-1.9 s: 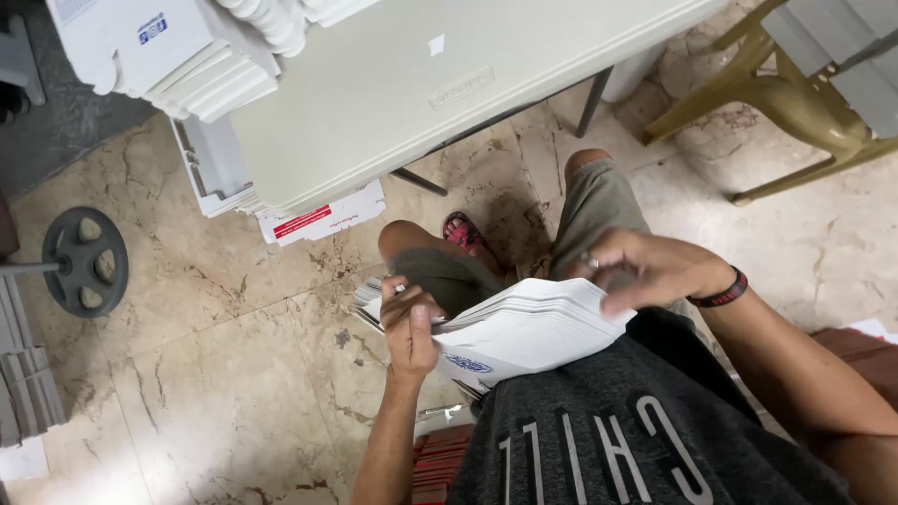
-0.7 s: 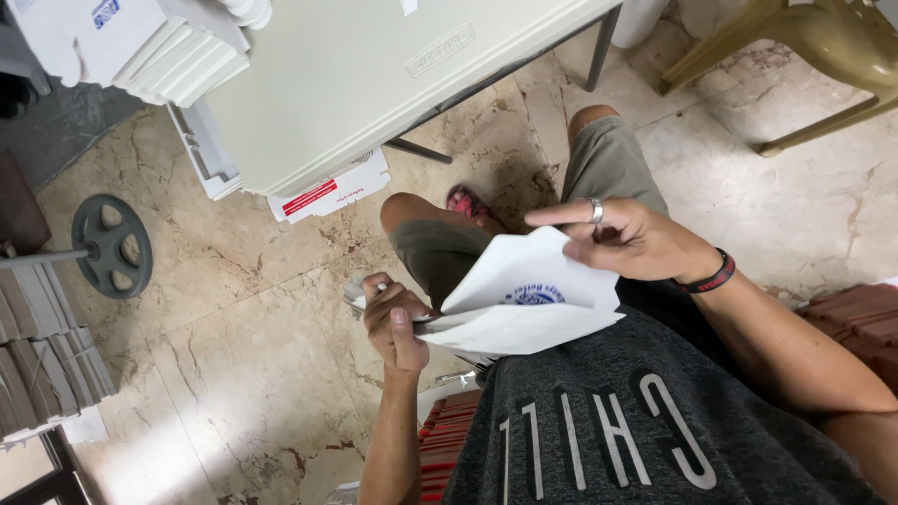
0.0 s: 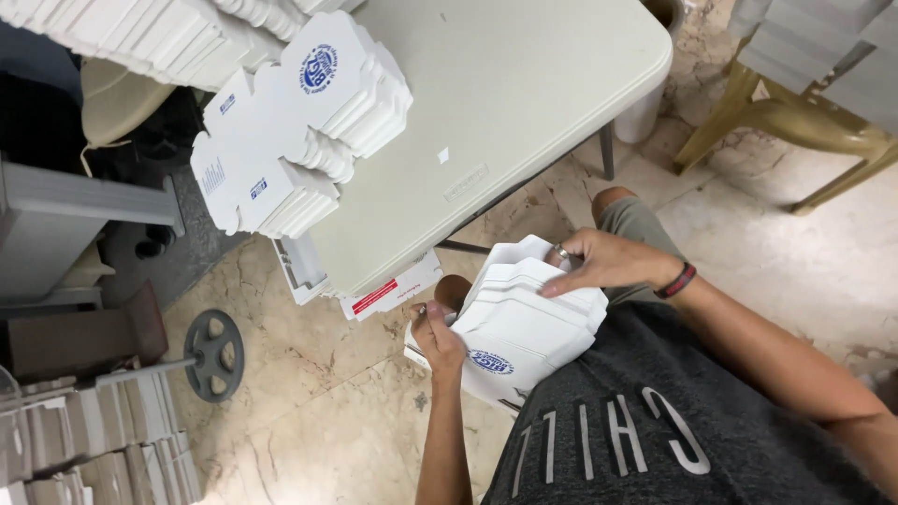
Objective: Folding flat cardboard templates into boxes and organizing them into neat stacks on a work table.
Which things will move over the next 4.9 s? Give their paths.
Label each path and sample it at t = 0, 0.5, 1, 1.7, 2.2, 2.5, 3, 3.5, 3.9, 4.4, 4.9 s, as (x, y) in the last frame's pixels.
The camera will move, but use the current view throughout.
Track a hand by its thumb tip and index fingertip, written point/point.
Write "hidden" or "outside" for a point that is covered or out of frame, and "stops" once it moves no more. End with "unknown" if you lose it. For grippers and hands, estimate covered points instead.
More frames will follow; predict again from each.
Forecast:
left hand: (430, 303)/(457, 320) (418, 326)/(447, 340) (421, 323)/(450, 335) stops
right hand: (540, 294)/(545, 291) (527, 288)/(532, 290) (527, 282)/(506, 274) (527, 310)/(512, 297) (529, 284)/(500, 270) (532, 285)/(502, 268) (530, 290)/(504, 286) (532, 316)/(506, 295) (525, 298)/(501, 293) (531, 323)/(503, 296) (527, 295)/(497, 272)

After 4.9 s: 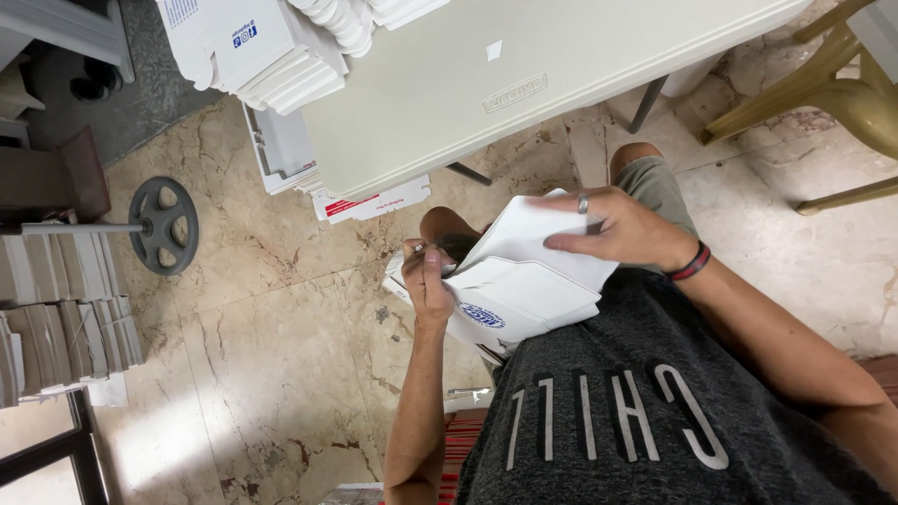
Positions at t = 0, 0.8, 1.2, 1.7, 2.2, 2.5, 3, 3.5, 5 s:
fanned bundle of white burger box templates: (505, 281) (498, 281) (496, 283) (492, 282) (493, 281) (486, 285) (491, 281) (507, 281) (504, 272)
left hand: (429, 252)/(453, 273) (429, 250)/(454, 271) (429, 252)/(453, 273) (429, 251)/(454, 271) (431, 252)/(455, 270) (429, 249)/(453, 273) (446, 204)/(464, 250) (437, 232)/(445, 280) (427, 225)/(437, 273)
right hand: (556, 244)/(530, 211) (552, 280)/(528, 236) (540, 247)/(522, 205) (543, 286)/(520, 243) (543, 277)/(520, 240) (539, 245)/(509, 246) (563, 213)/(532, 203) (562, 309)/(532, 237) (536, 313)/(508, 239)

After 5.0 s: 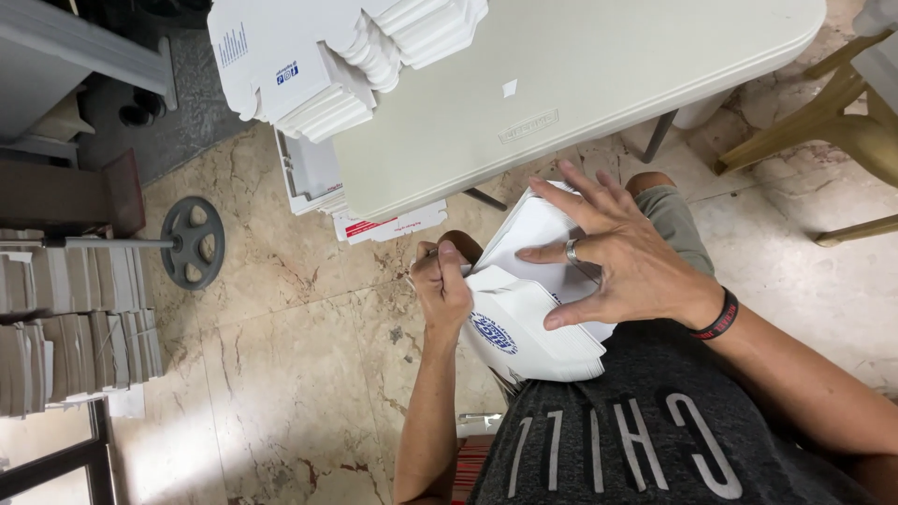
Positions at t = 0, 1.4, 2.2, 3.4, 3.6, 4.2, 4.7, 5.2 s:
left hand: (447, 246)/(455, 291) (452, 263)/(470, 295) (453, 259)/(469, 294) (460, 260)/(470, 297) (461, 258)/(467, 297) (461, 267)/(473, 299) stops
right hand: (549, 331)/(523, 260) (556, 340)/(526, 282) (549, 297)/(521, 287) (549, 310)/(521, 299) (543, 355)/(523, 290) (553, 349)/(523, 298) (552, 345)/(522, 301) (550, 343)/(521, 300)

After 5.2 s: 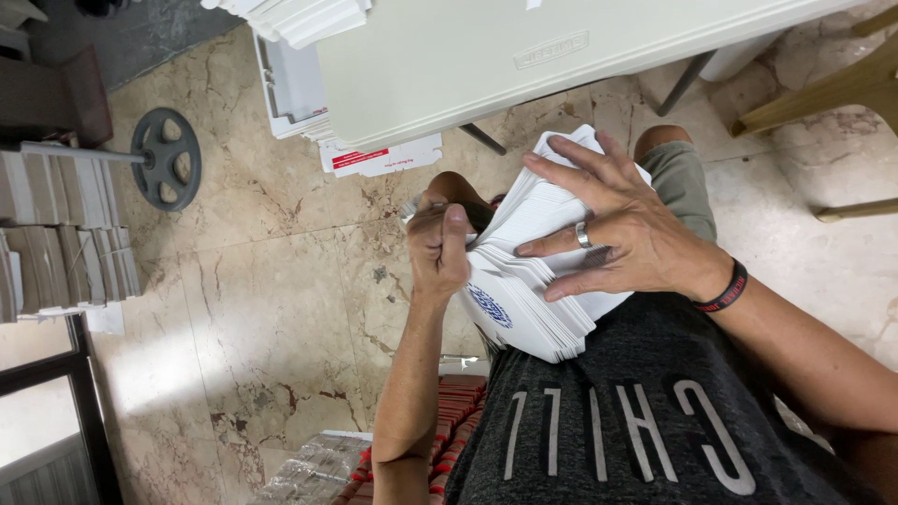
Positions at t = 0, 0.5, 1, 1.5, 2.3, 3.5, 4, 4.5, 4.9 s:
fanned bundle of white burger box templates: (515, 258) (515, 252) (520, 257) (515, 260) (524, 257) (522, 259) (522, 267) (527, 275) (528, 275)
left hand: (457, 210)/(465, 252) (463, 204)/(460, 250) (464, 210)/(466, 252) (460, 218)/(468, 255) (466, 208)/(463, 250) (467, 213)/(465, 254) (469, 222)/(471, 260) (472, 243)/(475, 276) (474, 246)/(478, 279)
right hand: (547, 300)/(520, 253) (544, 264)/(514, 246) (540, 313)/(517, 253) (543, 314)/(515, 262) (540, 325)/(519, 261) (531, 323)/(503, 266) (541, 336)/(507, 280) (548, 347)/(514, 301) (550, 349)/(521, 307)

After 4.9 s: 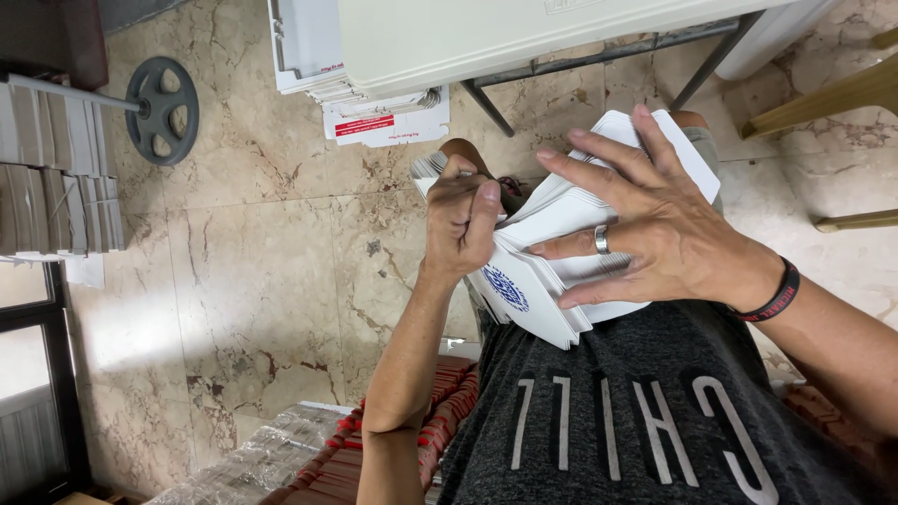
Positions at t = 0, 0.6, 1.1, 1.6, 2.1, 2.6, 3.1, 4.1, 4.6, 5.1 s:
fanned bundle of white burger box templates: (536, 238) (538, 225) (563, 203) outside outside outside hidden hidden hidden hidden
left hand: (492, 186)/(490, 225) (498, 171)/(492, 215) (518, 99)/(502, 161) outside outside outside outside unknown
right hand: (559, 303)/(535, 253) (565, 261)/(543, 236) (582, 210)/(652, 35) outside outside outside outside outside outside outside

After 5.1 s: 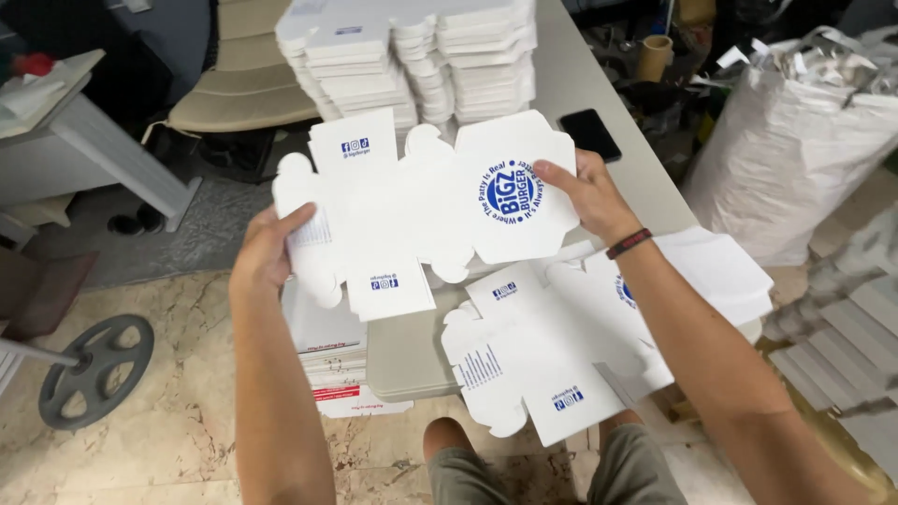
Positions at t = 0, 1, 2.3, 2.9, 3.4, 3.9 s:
bundle of white burger box templates: (421, 210) (549, 307) (575, 378) (603, 405) stops
left hand: (323, 203)/(312, 193) (464, 324)/(429, 309) (454, 393)/(444, 375) (653, 501)/(634, 391) outside/(635, 423) (496, 394)/(495, 363)
right hand: (525, 162)/(528, 171) (688, 265)/(689, 223) (735, 329)/(706, 284) (727, 403)/(711, 392) (787, 376)/(720, 381) (734, 402)/(717, 398)

